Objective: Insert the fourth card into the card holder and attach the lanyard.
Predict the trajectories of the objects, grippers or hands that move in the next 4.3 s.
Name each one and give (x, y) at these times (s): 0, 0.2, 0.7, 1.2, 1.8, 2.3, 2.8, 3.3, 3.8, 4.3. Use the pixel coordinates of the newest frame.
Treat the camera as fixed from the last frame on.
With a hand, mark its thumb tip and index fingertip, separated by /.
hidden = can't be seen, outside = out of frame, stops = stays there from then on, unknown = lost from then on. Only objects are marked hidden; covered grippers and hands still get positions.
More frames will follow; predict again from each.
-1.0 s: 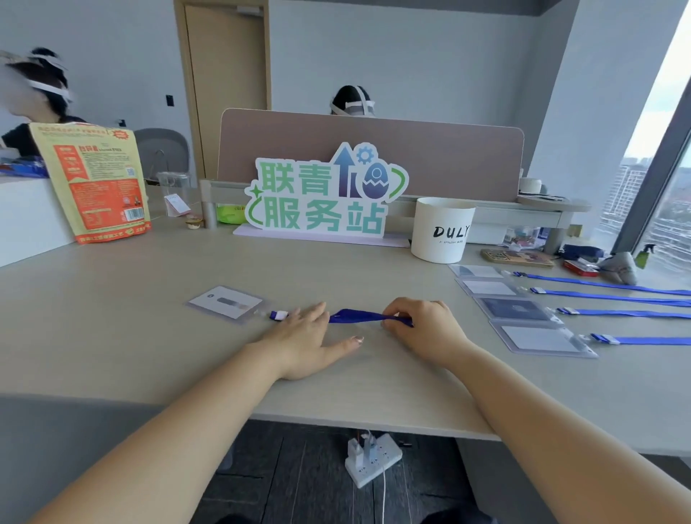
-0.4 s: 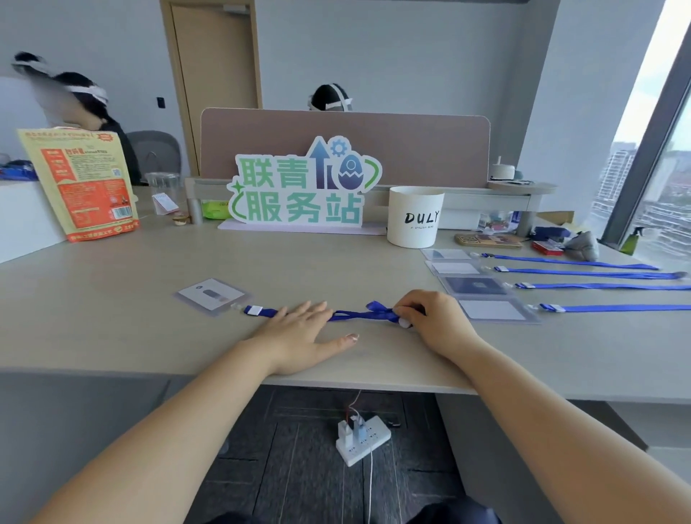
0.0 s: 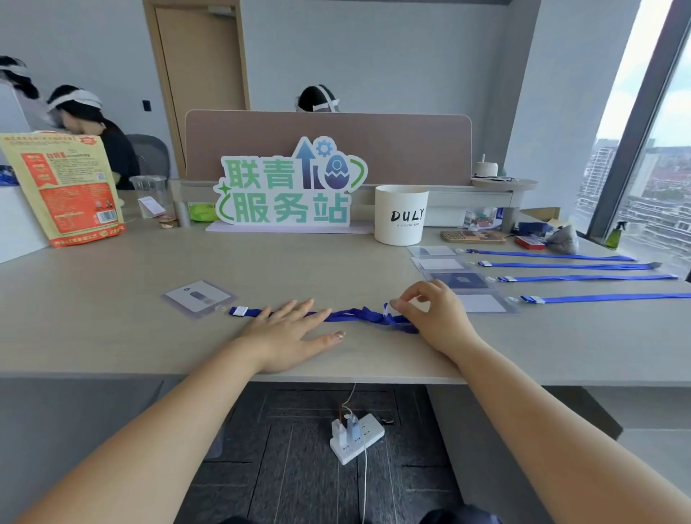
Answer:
clear card holder with blue lanyard: (337, 317) (335, 316) (334, 316) (334, 313) (339, 313) (343, 318) (344, 319) (376, 328) (411, 328) (484, 334)
left hand: (342, 336)/(332, 306) (340, 336)/(332, 305) (340, 338)/(332, 306) (337, 336)/(329, 306) (338, 337)/(329, 305) (339, 337)/(334, 309) (335, 335)/(332, 307) (341, 346)/(335, 315) (327, 338)/(314, 310) (415, 353)/(391, 320)
right hand: (388, 302)/(399, 306) (375, 317)/(389, 315) (439, 273)/(433, 278) (465, 278)/(465, 281) (480, 298)/(477, 295) (485, 317)/(473, 314) (430, 334)/(426, 310) (488, 345)/(480, 319) (505, 344)/(502, 316) (592, 345)/(583, 318)

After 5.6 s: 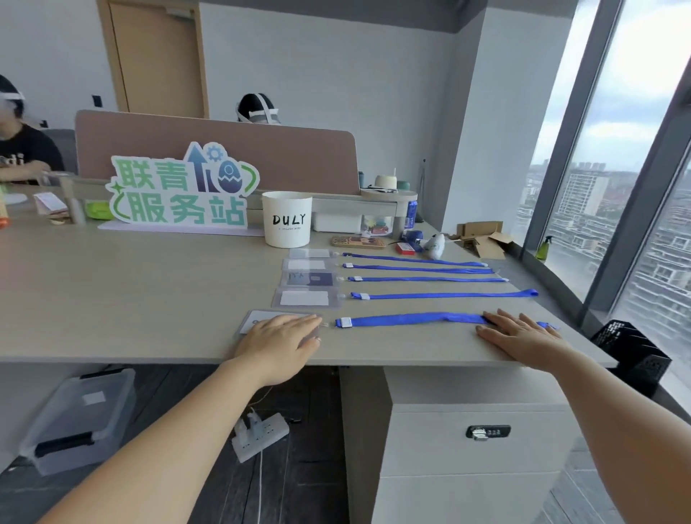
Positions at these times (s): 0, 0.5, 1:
clear card holder with blue lanyard: (393, 319) (407, 321) (418, 320)
left hand: (318, 335)/(322, 311) (335, 332)/(332, 309) (330, 332)/(324, 320)
right hand: (480, 328)/(485, 312) (498, 328)/(503, 308) (501, 326)/(510, 309)

